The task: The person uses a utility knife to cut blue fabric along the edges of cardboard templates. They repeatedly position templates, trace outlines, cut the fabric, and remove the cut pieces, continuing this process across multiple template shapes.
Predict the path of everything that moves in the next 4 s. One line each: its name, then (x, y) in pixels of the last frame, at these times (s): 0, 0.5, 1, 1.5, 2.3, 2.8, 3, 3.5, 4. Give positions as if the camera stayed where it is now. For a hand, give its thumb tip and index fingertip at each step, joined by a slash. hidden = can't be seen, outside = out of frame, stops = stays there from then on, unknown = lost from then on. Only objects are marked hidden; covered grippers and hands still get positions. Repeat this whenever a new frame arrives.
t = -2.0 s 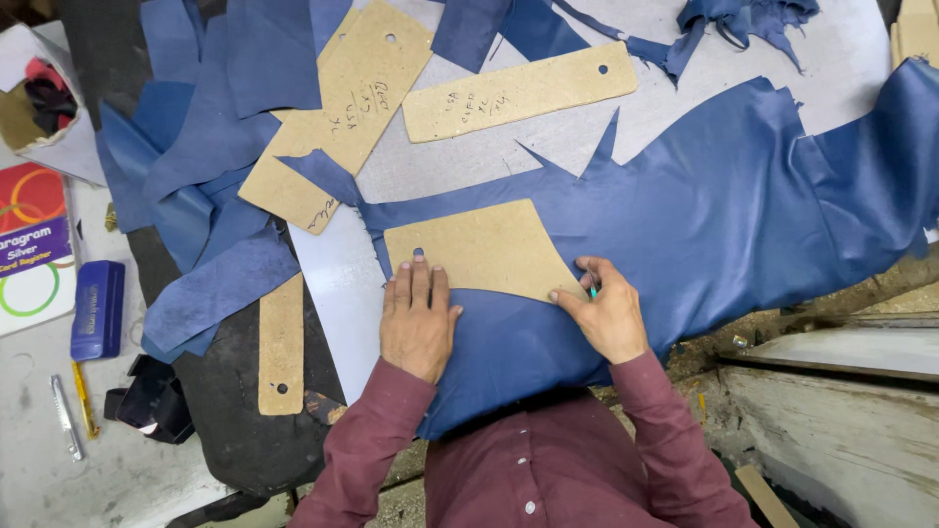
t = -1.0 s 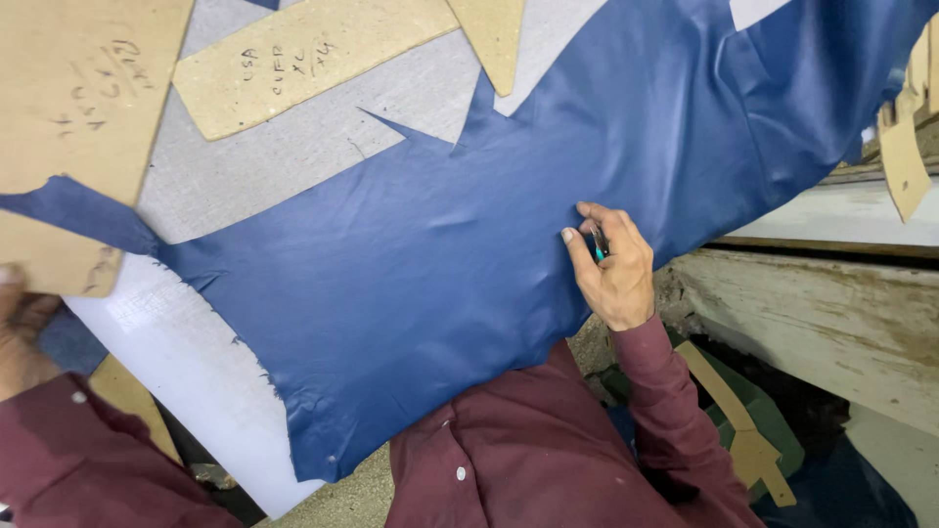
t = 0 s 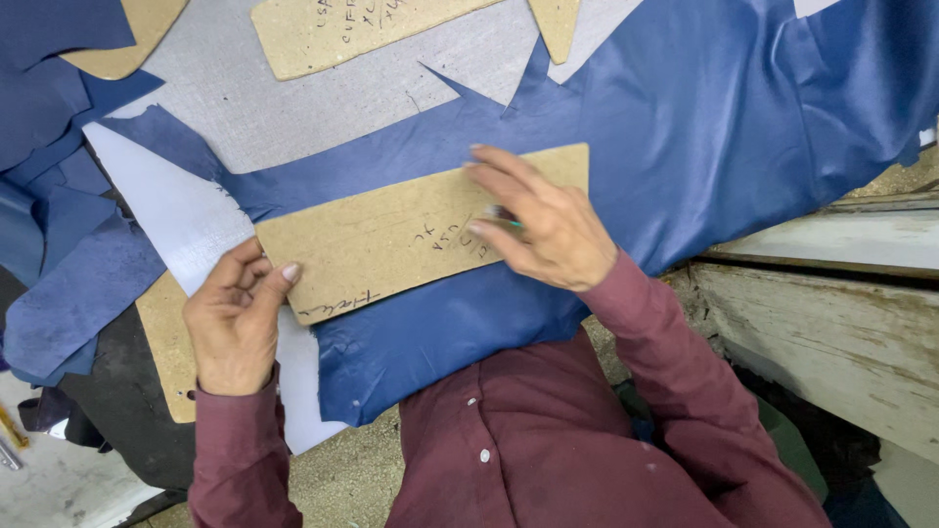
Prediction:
long rectangular cardboard template with hole: (423, 232) (410, 209) (420, 203) (413, 205) (415, 196) (419, 194) stops
teal utility knife: (506, 221) (598, 236) (588, 254) (582, 259) (583, 249) (585, 244) (596, 242) (399, 273) (476, 252)
left hand: (293, 271)/(275, 237) (307, 271)/(265, 252) (335, 298)/(301, 267) (310, 308)/(292, 280) (312, 300)/(286, 274) (311, 296)/(266, 272) (294, 300)/(258, 272) (344, 230)/(394, 182) (340, 237)/(391, 194)
right hand: (481, 226)/(482, 167) (561, 226)/(580, 182) (567, 235)/(567, 209) (567, 239)/(560, 212) (571, 228)/(562, 198) (574, 224)/(565, 196) (575, 225)/(579, 195) (392, 293)/(353, 276) (410, 291)/(388, 265)

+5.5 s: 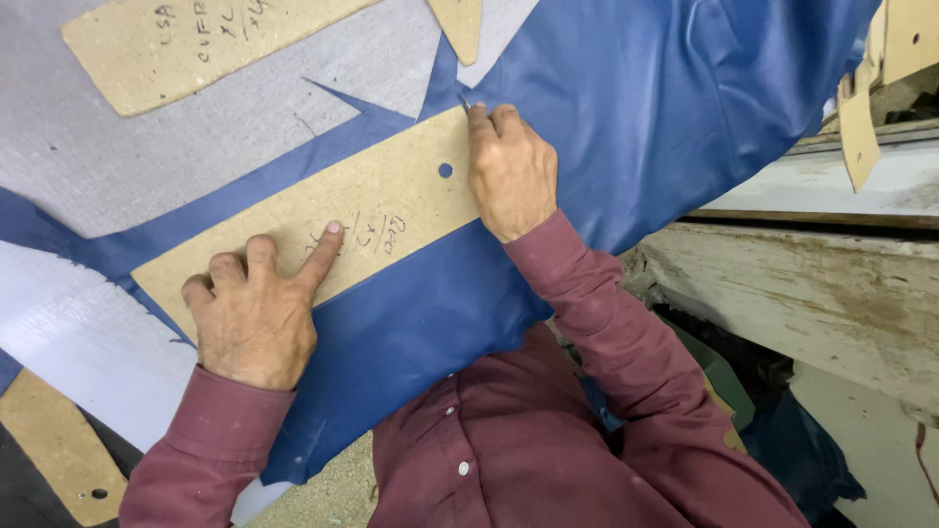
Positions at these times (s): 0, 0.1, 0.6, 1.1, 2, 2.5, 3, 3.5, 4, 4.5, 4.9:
long rectangular cardboard template with hole: (335, 220) (335, 220) (335, 220) (335, 220) (335, 220) (335, 220) (335, 220) (335, 220) (327, 235) (523, 251) (530, 243)
teal utility knife: (469, 111) (474, 121) (514, 223) (247, 188) (586, 84) (392, 285) (327, 336) (262, 386) (484, 335) (566, 300) (569, 294)
left hand: (285, 290)/(330, 236) (288, 291)/(331, 237) (299, 287)/(336, 235) (437, 324)/(355, 243) (416, 358)/(337, 276) (243, 250)/(271, 201) (281, 210)/(364, 171) (294, 213)/(351, 169) (309, 318)/(286, 202) (304, 273)/(252, 219) (273, 246)/(235, 227)
right hand: (483, 133)/(480, 104) (493, 158)/(486, 121) (521, 240)/(520, 216) (172, 246)/(114, 237) (506, 119)/(483, 102) (381, 283)/(378, 256) (184, 307)/(184, 292) (285, 407)/(271, 375) (449, 328)/(462, 302) (536, 258)/(533, 244) (548, 246)/(557, 227)

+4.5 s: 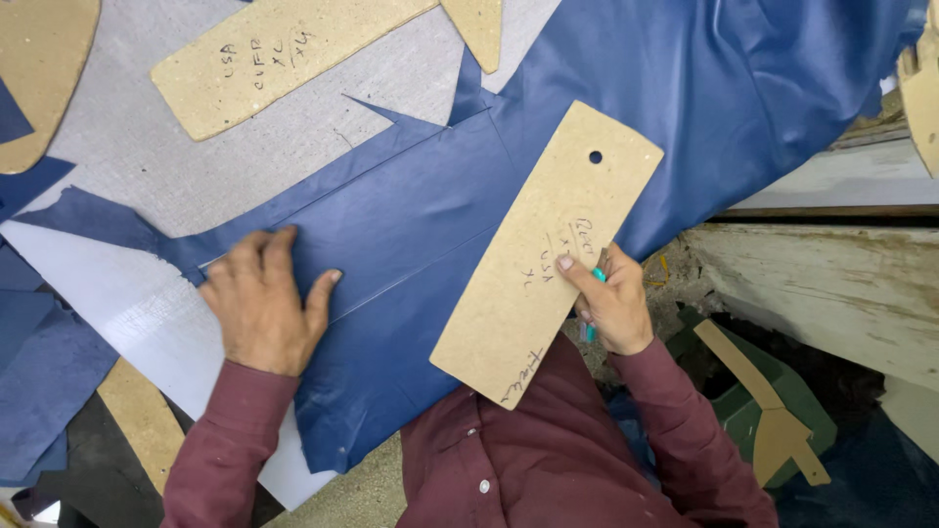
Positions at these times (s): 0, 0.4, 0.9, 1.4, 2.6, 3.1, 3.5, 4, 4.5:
long rectangular cardboard template with hole: (546, 252) (553, 243) (547, 247) (508, 242) (661, 381) (763, 482) (938, 501) hidden hidden
teal utility knife: (594, 301) (598, 295) (598, 298) (572, 278) (662, 444) (732, 517) (871, 489) (523, 390) (243, 84)
rectangular blue fabric piece: (374, 220) (387, 227) (327, 225) (230, 343) hidden hidden hidden (166, 199) (166, 199)
rectangular blue fabric piece with red marking: hidden hidden outside outside hidden hidden hidden (458, 434) (283, 252)
left hand: (343, 278)/(298, 230) (316, 254)/(284, 238) (223, 291)/(224, 272) (138, 392)/(167, 353) unknown
right hand: (561, 260)/(560, 246) (573, 247)/(584, 228) (581, 244)/(592, 222) (545, 238)/(553, 223) (686, 403)/(698, 404) (793, 494)/(797, 499) (873, 454)/(887, 452) (509, 425)/(494, 402) (253, 145)/(222, 97)

